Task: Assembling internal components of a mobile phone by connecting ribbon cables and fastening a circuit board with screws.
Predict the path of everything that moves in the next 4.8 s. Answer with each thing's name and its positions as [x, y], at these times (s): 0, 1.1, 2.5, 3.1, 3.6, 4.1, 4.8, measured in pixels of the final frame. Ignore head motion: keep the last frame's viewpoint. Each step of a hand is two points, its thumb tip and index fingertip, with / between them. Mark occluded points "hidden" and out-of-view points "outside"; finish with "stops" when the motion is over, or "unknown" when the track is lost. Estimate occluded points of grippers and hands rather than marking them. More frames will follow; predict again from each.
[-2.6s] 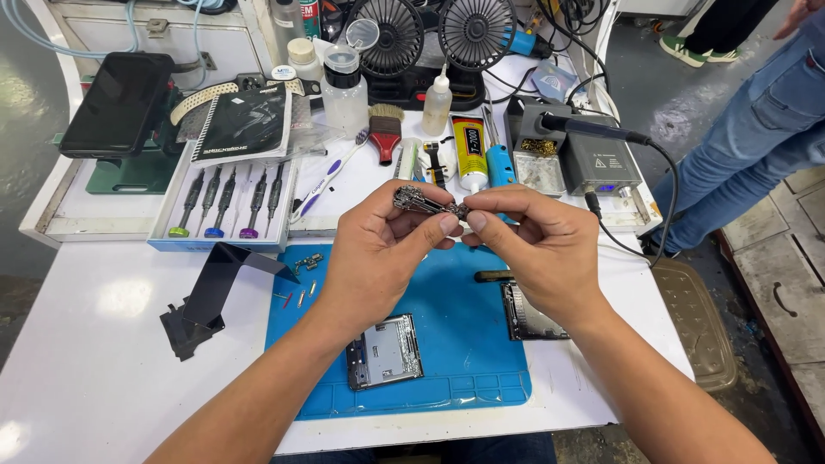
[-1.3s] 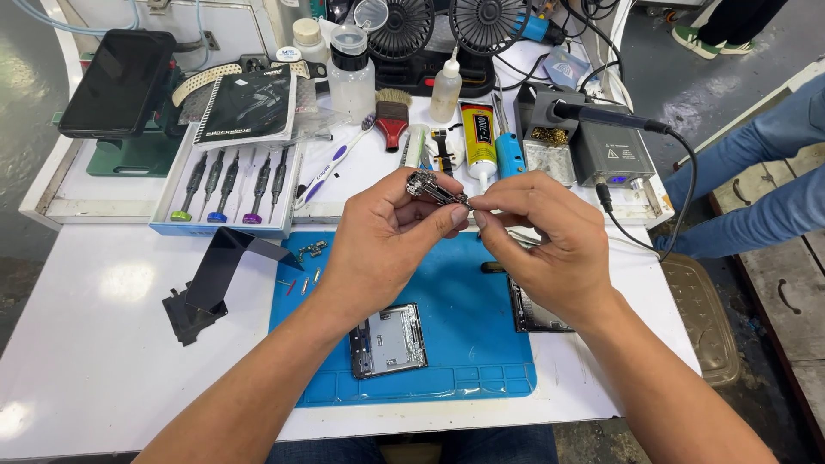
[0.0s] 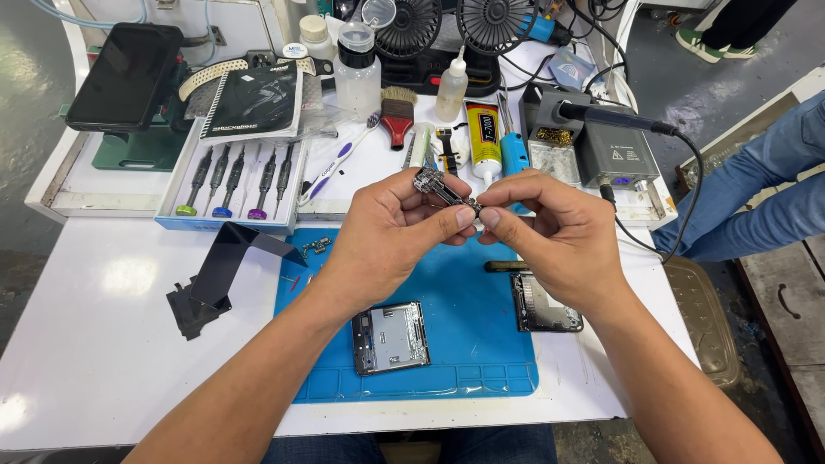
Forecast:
small metal phone hinge: [446, 195] [448, 189] [443, 189] [450, 183] [459, 180] [461, 213] [455, 301]
left hand: [466, 214]/[467, 192] [467, 208]/[465, 183] [465, 209]/[462, 185] [468, 201]/[457, 178] [464, 204]/[459, 182] [456, 230]/[462, 222] [423, 366]/[414, 329]
right hand: [488, 214]/[485, 200] [485, 209]/[488, 195] [478, 211]/[478, 201] [480, 208]/[478, 205] [484, 198]/[475, 199] [457, 250]/[461, 173] [458, 341]/[445, 270]

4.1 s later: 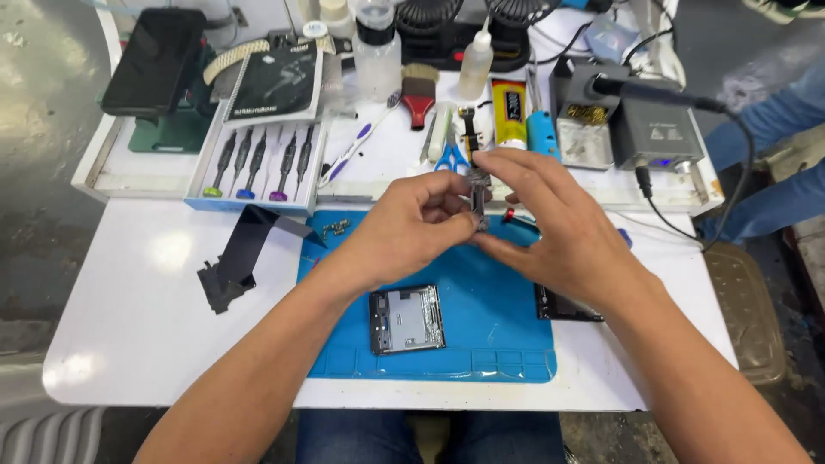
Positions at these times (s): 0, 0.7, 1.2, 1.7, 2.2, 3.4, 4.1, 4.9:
small metal phone hinge: [477, 200] [470, 289] [471, 282] [475, 288] [475, 288] [465, 287] [470, 286] [462, 278]
phone frame half with blue-grey plate: [406, 320] [406, 322] [423, 302] [404, 326] [432, 342] [405, 341] [415, 354] [407, 328]
phone frame half with shiny silver plate: [567, 298] hidden hidden [575, 298] [572, 307] [486, 349] stops
left hand: [473, 218]/[479, 209] [434, 352]/[427, 316] [475, 306]/[473, 284] [421, 368]/[416, 303] [447, 386]/[445, 331] [419, 378]/[413, 331] [428, 395]/[421, 348] [415, 367]/[412, 325]
right hand: [473, 238]/[477, 159] [472, 328]/[462, 257] [486, 299]/[479, 284] [578, 332]/[574, 278] [569, 347]/[568, 281] [492, 299]/[447, 277] [494, 317]/[465, 275] [471, 308]/[455, 259]

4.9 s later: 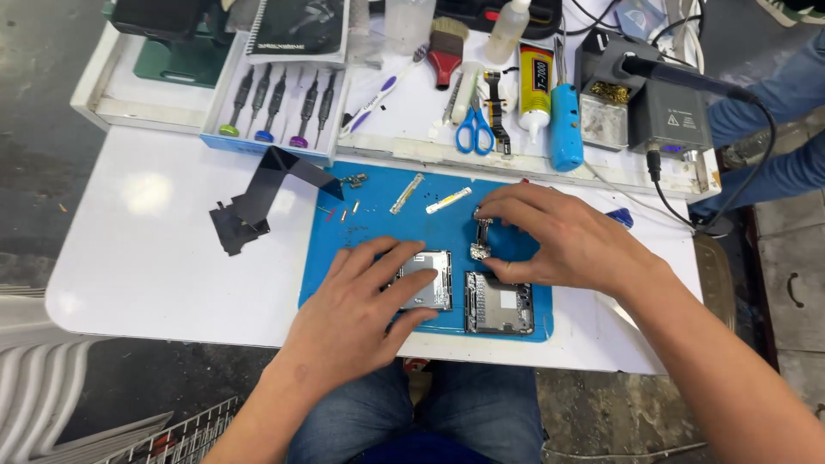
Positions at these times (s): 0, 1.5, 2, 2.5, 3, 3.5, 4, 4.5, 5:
small metal phone hinge: [482, 236] [457, 281] stops
phone frame half with shiny silver plate: [499, 304] [501, 304] [502, 283] [502, 281] [503, 280] [491, 281] stops
left hand: [433, 315]/[432, 276] [439, 311]/[452, 300] [444, 318]/[452, 295] [450, 315]/[462, 288] [449, 316]/[467, 286] [446, 312]/[460, 280] [451, 316]/[453, 271] [455, 314]/[452, 255] [449, 314]/[446, 265]
right hand: [486, 265]/[477, 217] [508, 343]/[495, 288] [502, 316]/[502, 276] [502, 314]/[498, 275] [496, 313]/[493, 267] [460, 318]/[453, 263] [462, 319]/[461, 251] [461, 318]/[462, 257] [460, 312]/[457, 261]

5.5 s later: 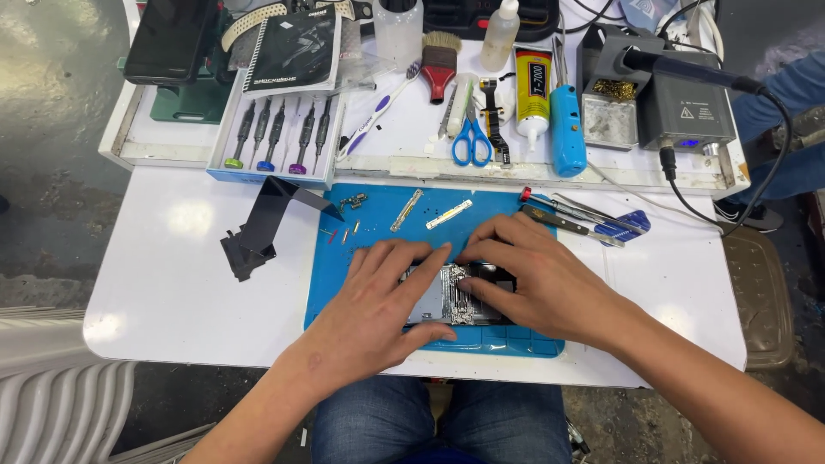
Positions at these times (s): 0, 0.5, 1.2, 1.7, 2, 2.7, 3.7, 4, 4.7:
phone frame half with shiny silver plate: [491, 295] [497, 292] [508, 307] [513, 300] [510, 292] [509, 284] [505, 287] [504, 287] [540, 267]
left hand: [457, 336]/[447, 247] [448, 332]/[441, 254] [462, 290]/[466, 269] [466, 287]/[473, 272] [466, 272]/[469, 262] [465, 269]/[467, 244] [448, 316]/[463, 274] [445, 315]/[459, 275] [449, 321]/[460, 280]
right hand: [463, 287]/[455, 264] [475, 331]/[467, 259] [481, 293]/[469, 282] [488, 288]/[481, 277] [483, 272]/[477, 267] [504, 333]/[495, 266] [486, 328]/[468, 307] [495, 321]/[478, 258] [533, 313]/[529, 258]

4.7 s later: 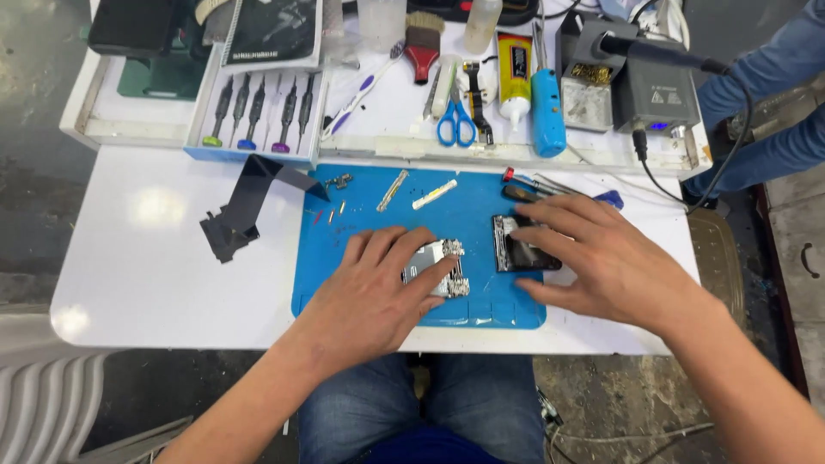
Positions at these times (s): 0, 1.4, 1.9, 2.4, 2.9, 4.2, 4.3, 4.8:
small metal phone hinge: [455, 268] [472, 261] [474, 255] [480, 260] [485, 264] [486, 273] [486, 273] [470, 282]
phone frame half with blue-grey plate: [427, 268] [444, 271] [444, 270] [450, 274] [453, 278] [454, 280] [455, 280] [441, 278]
left hand: [440, 299]/[450, 259] [472, 302]/[463, 249] [447, 243]/[458, 236] [453, 249]/[463, 241] [460, 256]/[470, 245] [474, 264]/[492, 251] [471, 263]/[491, 251] [463, 262]/[467, 251]
right hand: [519, 289]/[515, 237] [478, 285]/[472, 268] [489, 280]/[483, 247] [493, 278]/[493, 255] [502, 286]/[506, 261] [496, 257]/[497, 250] [493, 259]/[495, 251] [492, 298]/[484, 279]

